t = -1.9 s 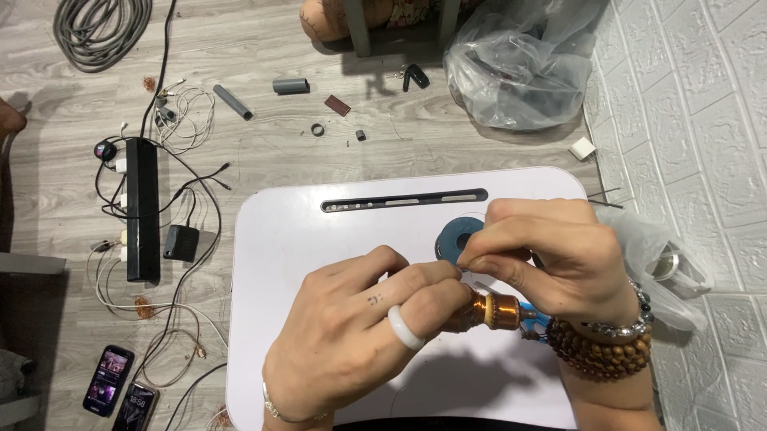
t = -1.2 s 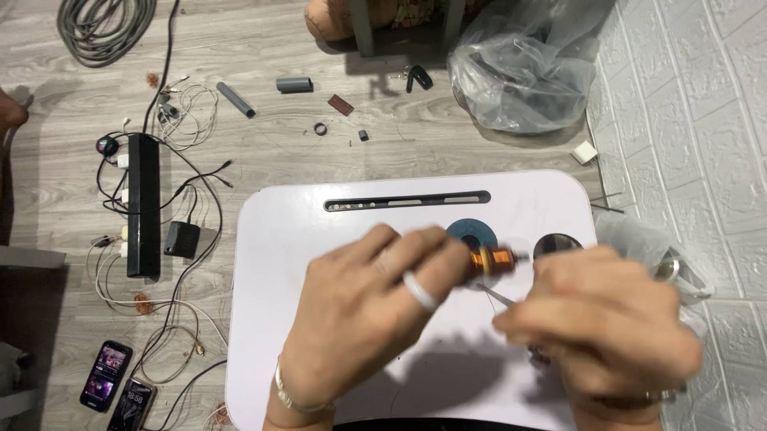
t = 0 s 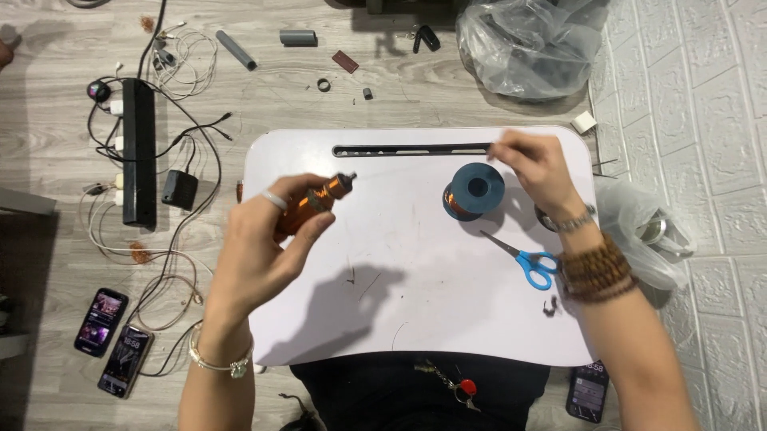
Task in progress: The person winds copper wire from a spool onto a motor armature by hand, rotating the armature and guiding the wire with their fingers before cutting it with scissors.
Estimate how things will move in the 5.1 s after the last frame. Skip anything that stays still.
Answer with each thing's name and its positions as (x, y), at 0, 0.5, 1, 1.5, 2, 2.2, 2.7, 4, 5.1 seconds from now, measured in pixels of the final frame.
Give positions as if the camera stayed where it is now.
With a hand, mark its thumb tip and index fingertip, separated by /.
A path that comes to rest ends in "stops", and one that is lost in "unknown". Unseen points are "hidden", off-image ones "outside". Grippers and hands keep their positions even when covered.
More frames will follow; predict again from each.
copper-wound motor armature: (307, 207) (312, 119) (550, 90) (458, 251) (293, 205) (283, 157) (445, 42) (371, 150) (367, 179)
teal spool of copper wire: (475, 192) (475, 192) (475, 192) (475, 192) (475, 192) (475, 192) (475, 192) (477, 163) (443, 169)
left hand: (330, 219)/(326, 185) (323, 122)/(311, 110) (537, 109)/(530, 94) (442, 273)/(448, 246) (304, 220)/(299, 200) (300, 171)/(289, 159) (427, 62)/(435, 54) (377, 157)/(368, 143) (375, 188)/(365, 187)
right hand: (497, 151)/(493, 165) (444, 252)/(440, 225) (461, 280)/(460, 258) (502, 339)/(494, 340) (473, 259)/(471, 232) (484, 235)/(482, 216) (496, 238)/(488, 222) (458, 184)/(487, 138) (433, 195)/(438, 149)

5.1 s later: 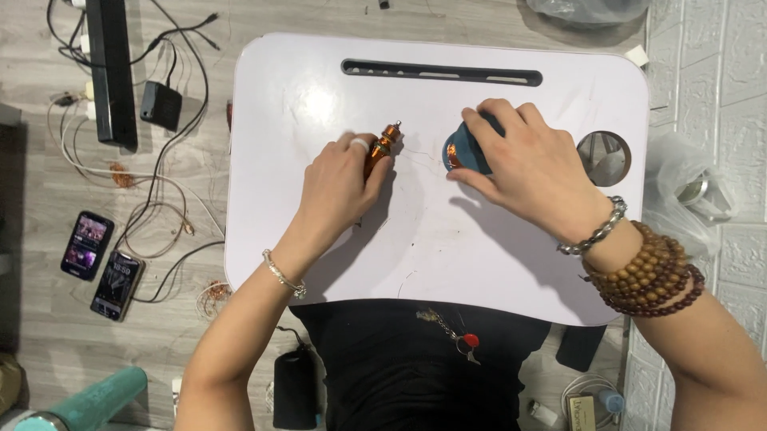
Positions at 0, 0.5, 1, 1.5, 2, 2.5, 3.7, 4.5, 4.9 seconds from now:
copper-wound motor armature: (376, 152) (351, 134) (351, 134) (366, 135) (359, 143) (351, 151) (351, 136) (355, 136) (385, 189)
teal spool of copper wire: (472, 146) (471, 158) (470, 162) (484, 165) (476, 171) (467, 188) (461, 215) (461, 214) (472, 207)
left hand: (384, 158)/(372, 153) (448, 179)/(444, 167) (416, 179)/(414, 178) (378, 151)/(379, 104) (366, 139)/(348, 135) (351, 149)/(338, 140) (361, 155)/(342, 127) (374, 147)/(333, 128) (385, 169)/(348, 164)
right hand: (454, 175)/(467, 118) (469, 188)/(454, 135) (473, 188)/(454, 144) (469, 195)/(479, 133) (470, 197)/(477, 137) (473, 227)/(448, 175) (446, 248)/(457, 181) (472, 237)/(477, 215) (448, 234)/(471, 211)

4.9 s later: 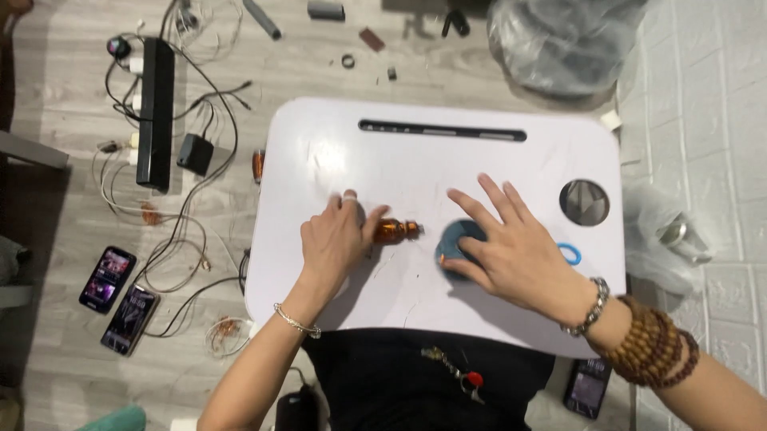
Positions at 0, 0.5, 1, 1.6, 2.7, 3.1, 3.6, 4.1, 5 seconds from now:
copper-wound motor armature: (386, 231) (414, 278) (405, 268) (393, 256) (384, 264) (376, 265) (389, 244) (393, 222) hidden
teal spool of copper wire: (463, 248) (468, 261) (461, 252) (462, 252) (448, 262) (447, 262) (448, 262) (449, 264) (457, 259)
left hand: (386, 214)/(353, 210) (400, 282)/(385, 272) (416, 282)/(401, 261) (399, 270)/(382, 238) (400, 273)/(381, 258) (384, 274)/(368, 250) (376, 260)/(369, 247) (396, 212)/(373, 223) (412, 217)/(406, 229)
right hand: (443, 272)/(463, 252) (455, 272)/(476, 267) (453, 278)/(476, 273) (447, 275)/(477, 273) (433, 288)/(469, 279) (438, 293)/(469, 278) (439, 291)/(468, 279) (436, 299)/(461, 280) (444, 292)/(472, 278)

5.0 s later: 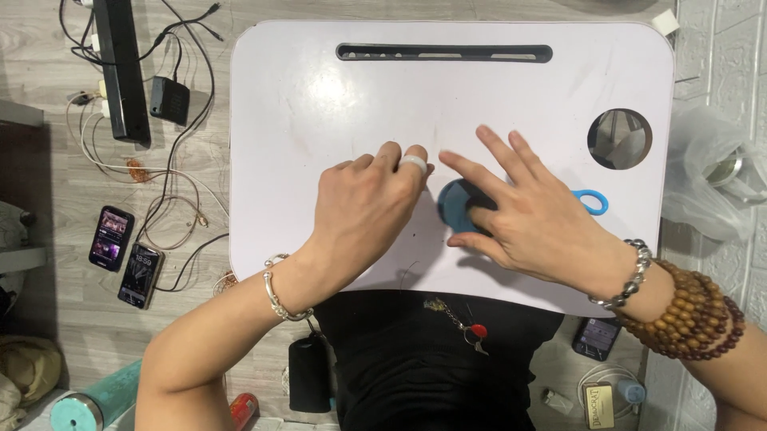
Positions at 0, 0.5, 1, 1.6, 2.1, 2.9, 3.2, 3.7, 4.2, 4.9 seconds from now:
teal spool of copper wire: (466, 206) (479, 209) (469, 217) (479, 213) (488, 208) (495, 196) (503, 205) (510, 186) (504, 202) (541, 188)
left hand: (410, 158)/(404, 173) (425, 144)/(417, 149) (448, 121)/(420, 118) (445, 130)/(415, 141) (436, 129)/(410, 132) (407, 122)/(384, 135) (408, 129)/(381, 145) (412, 139)/(386, 153) (418, 188)/(393, 171) (389, 215)/(368, 184)
right hand: (450, 246)/(484, 228) (453, 240)/(492, 221) (450, 238)/(487, 222) (454, 229)/(492, 215) (471, 221)/(507, 217) (482, 220)/(515, 214) (486, 221)/(519, 213) (491, 217)/(520, 209) (491, 238)/(529, 216) (605, 257)/(618, 229)

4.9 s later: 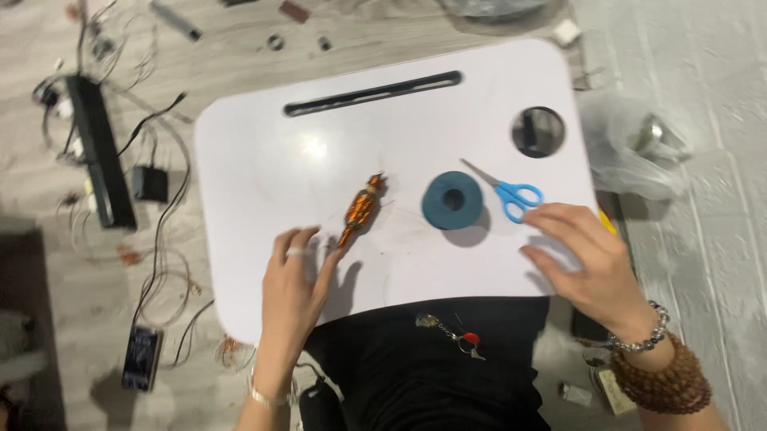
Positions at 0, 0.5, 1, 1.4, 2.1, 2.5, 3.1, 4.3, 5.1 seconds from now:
copper-wound motor armature: (362, 208) (362, 208) (362, 208) (362, 208) (362, 208) (362, 208) (362, 208) (362, 208) (357, 246)
black smartphone with cracked screen: (588, 326) (592, 299) (646, 270) (458, 269) (428, 270) (428, 271) (428, 275) (652, 296) (609, 326)
left hand: (340, 253)/(319, 230) (357, 265)/(346, 240) (352, 272)/(343, 254) (430, 280)/(457, 255) (379, 276)/(419, 253) (379, 276)/(420, 255) (379, 278)/(420, 257) (466, 327)/(477, 302) (378, 257)/(352, 230)
right hand: (529, 249)/(531, 222) (571, 304)/(617, 300) (596, 291)/(669, 272) (451, 309)/(489, 235) (441, 295)/(435, 253) (447, 291)/(438, 258) (440, 308)/(434, 255) (613, 306)/(684, 281) (573, 325)/(608, 317)

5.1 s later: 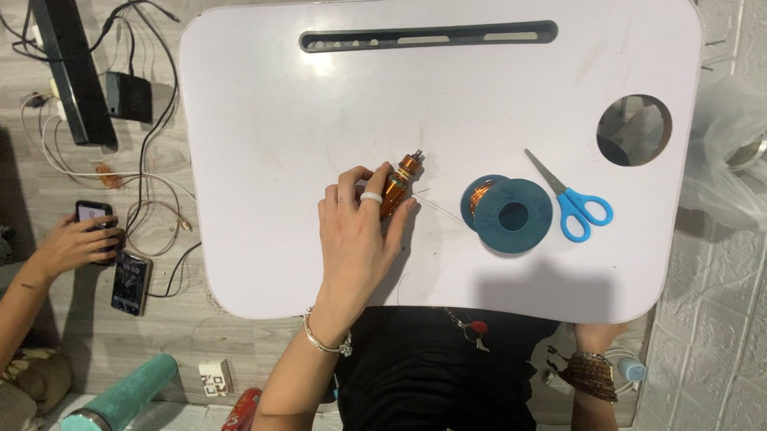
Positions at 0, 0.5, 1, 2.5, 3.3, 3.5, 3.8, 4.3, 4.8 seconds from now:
copper-wound motor armature: (394, 192) (420, 192) (403, 301) (403, 301) (403, 301) (403, 301) (403, 301) (400, 293) (383, 316)
teal spool of copper wire: (507, 213) (507, 213) (507, 213) (507, 213) (507, 213) (507, 213) (507, 213) (496, 278) (479, 254)
black smartphone with cracked screen: (628, 305) (599, 306) (612, 269) hidden hidden hidden hidden hidden hidden
white lap table: (437, 156) (437, 156) (470, 142) (446, 207) (444, 204) (446, 205) (443, 213) (437, 235) (437, 235)
left hand: (412, 204)/(385, 167) (411, 213)/(390, 168) (280, 210)/(231, 195) (269, 259)/(224, 241) (235, 276)/(266, 257) (228, 278)/(270, 252) (223, 277)/(255, 265) (413, 279)/(387, 230) (400, 287)/(378, 267)
right hand: (582, 293)/(622, 293) (592, 303)/(627, 302) (585, 279)/(631, 282) (653, 265)/(629, 243) (681, 285)/(632, 253) (670, 285)/(631, 258) (664, 282)/(635, 295) (489, 342)/(500, 296) (487, 308)/(478, 271)

